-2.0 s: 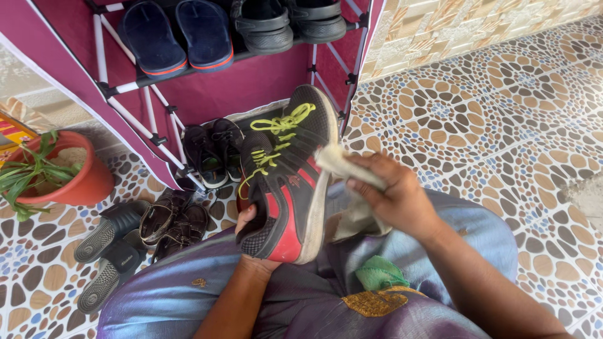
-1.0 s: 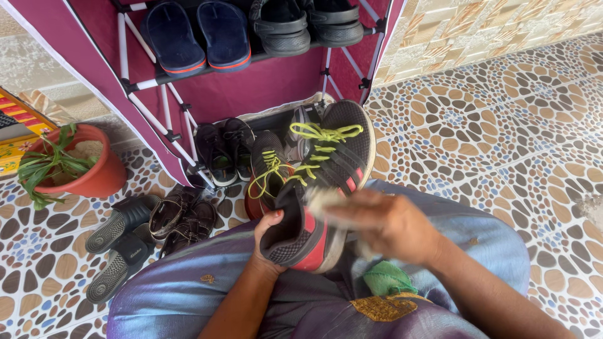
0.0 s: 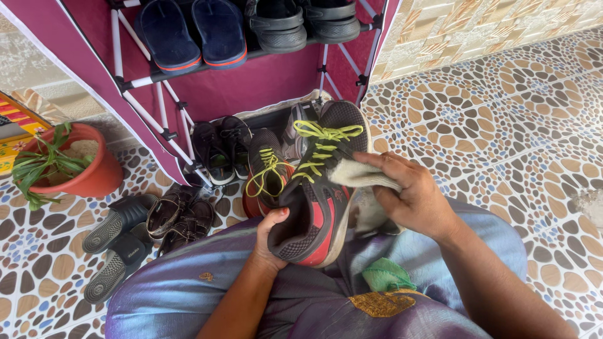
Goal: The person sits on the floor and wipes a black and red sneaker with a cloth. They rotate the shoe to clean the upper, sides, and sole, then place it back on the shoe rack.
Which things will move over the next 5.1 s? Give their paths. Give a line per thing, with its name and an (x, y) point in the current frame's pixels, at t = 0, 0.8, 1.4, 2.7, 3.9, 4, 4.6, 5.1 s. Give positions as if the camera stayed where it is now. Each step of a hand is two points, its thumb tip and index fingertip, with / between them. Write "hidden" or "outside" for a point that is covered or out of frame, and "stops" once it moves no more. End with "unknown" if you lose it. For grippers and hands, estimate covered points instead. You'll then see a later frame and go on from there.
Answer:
black and red sneaker with neon laces: (318, 184) (324, 184) (323, 185) (301, 155) (287, 153) (287, 154) (281, 165) (273, 166)
beige wiping cloth: (363, 188) (329, 216) (352, 196) (346, 217) (343, 229) (344, 229) (322, 212) (312, 203)
left hand: (285, 208)/(309, 198) (287, 211)/(311, 201) (289, 210)/(311, 200) (293, 210)/(279, 172) (288, 204)/(273, 178) (289, 204)/(274, 179) (280, 206)/(266, 183) (280, 204)/(269, 183)
right hand: (384, 191)/(359, 156) (330, 226)/(320, 217) (344, 195)/(342, 177) (339, 231)/(338, 219) (324, 207)/(340, 199) (324, 205)/(341, 198) (315, 213)/(314, 206) (306, 210)/(307, 203)

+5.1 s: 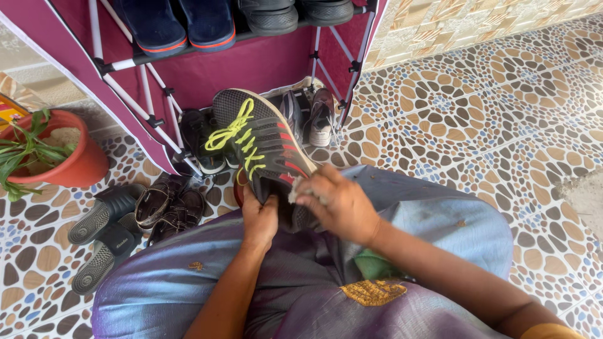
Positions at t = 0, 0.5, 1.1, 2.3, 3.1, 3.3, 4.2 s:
black and red sneaker with neon laces: (266, 155) (261, 159) (259, 158) (311, 146) (293, 154) (286, 153) (282, 165)
beige wiping cloth: (306, 193) (313, 195) (319, 206) (356, 206) (320, 188) (315, 230) (320, 218)
left hand: (273, 194)/(262, 173) (269, 190)/(264, 174) (265, 194)/(261, 175) (284, 198)/(294, 179) (277, 189)/(284, 176) (268, 185)/(276, 172) (271, 196)/(281, 179)
right hand: (300, 200)/(301, 193) (306, 215)/(301, 202) (309, 226)/(298, 220) (345, 219)/(344, 165) (320, 198)/(316, 180) (319, 245)/(305, 231) (318, 231)/(311, 214)

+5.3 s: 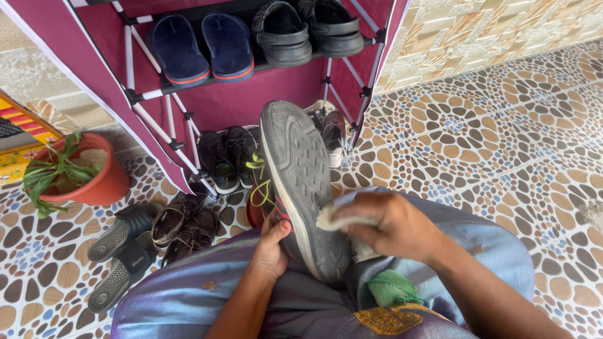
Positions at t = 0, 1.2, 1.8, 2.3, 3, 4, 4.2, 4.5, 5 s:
black and red sneaker with neon laces: (301, 188) (250, 180) (306, 186) (321, 189) (318, 185) (295, 196) (302, 199) (291, 201) (292, 205)
beige wiping cloth: (347, 224) (335, 233) (365, 192) (370, 228) (375, 201) (374, 201) (327, 201) (362, 217) (349, 222)
left hand: (284, 226)/(296, 200) (229, 207)/(257, 180) (301, 241)/(291, 195) (313, 227)/(290, 202) (294, 212)/(284, 193) (288, 213)/(281, 195) (313, 227)/(314, 214) (313, 228)/(311, 213) (321, 235)/(318, 221)
right hand: (340, 234)/(329, 223) (337, 244)/(325, 230) (366, 176)/(367, 152) (396, 172)/(375, 165) (369, 197)/(383, 163) (367, 181)/(373, 169) (327, 219)/(322, 203) (364, 195)/(365, 183) (351, 207)/(345, 196)

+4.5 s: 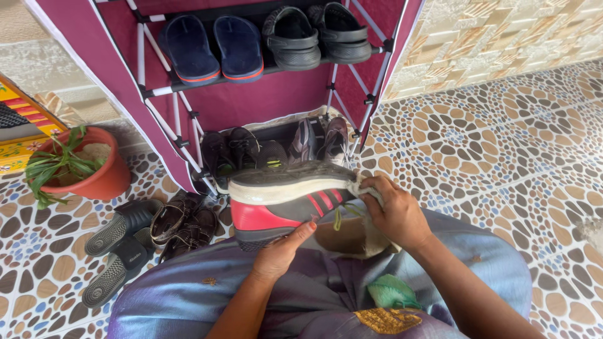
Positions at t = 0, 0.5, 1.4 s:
black and red sneaker with neon laces: (287, 200) (289, 203) (315, 213)
beige wiping cloth: (358, 217) (345, 221) (355, 224)
left hand: (309, 226)/(307, 212) (317, 233)/(314, 220) (314, 236)/(319, 223)
right hand: (361, 195)/(361, 183) (347, 206)/(342, 195) (342, 208)/(345, 182)

